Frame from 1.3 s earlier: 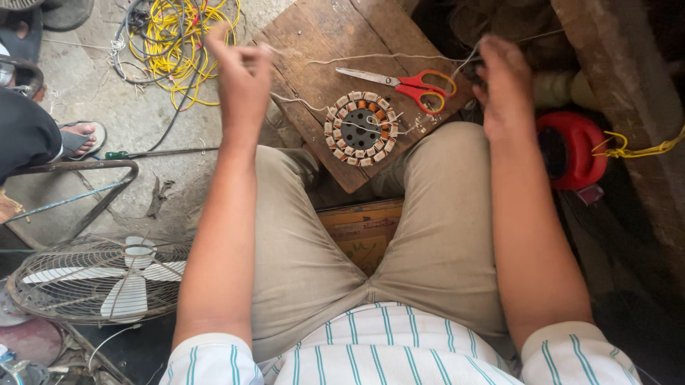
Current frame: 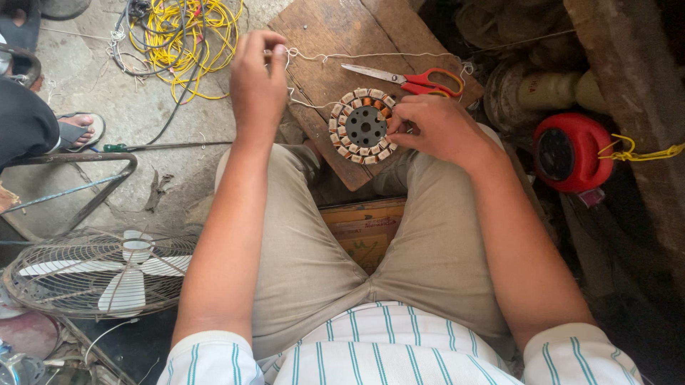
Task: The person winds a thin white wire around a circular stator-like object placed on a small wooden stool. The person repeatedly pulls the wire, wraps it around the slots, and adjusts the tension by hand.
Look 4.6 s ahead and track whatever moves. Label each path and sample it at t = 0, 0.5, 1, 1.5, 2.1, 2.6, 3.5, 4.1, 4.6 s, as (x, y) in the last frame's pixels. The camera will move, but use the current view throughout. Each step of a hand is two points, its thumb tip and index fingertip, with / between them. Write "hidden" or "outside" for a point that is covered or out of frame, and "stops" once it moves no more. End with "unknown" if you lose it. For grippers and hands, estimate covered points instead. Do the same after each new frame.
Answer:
thin white wire: (353, 57) (355, 57) (354, 58) (355, 58) (357, 57) (355, 55) (343, 74) (358, 15) (357, 51)
left hand: (277, 40)/(273, 36) (314, 55)/(308, 39) (370, 130)/(368, 117) (365, 127)/(363, 116) (364, 127)/(363, 117) (393, 140)/(388, 107) (276, 31)/(279, 36) (192, 44)/(140, 18) (157, 86)/(129, 62)
right hand: (391, 141)/(395, 131) (391, 142)/(395, 127) (389, 134)/(394, 121) (390, 123)/(397, 113) (389, 138)/(391, 130) (393, 133)/(394, 127) (462, 84)/(406, 112) (535, 31)/(517, 3) (512, 42)/(510, 25)

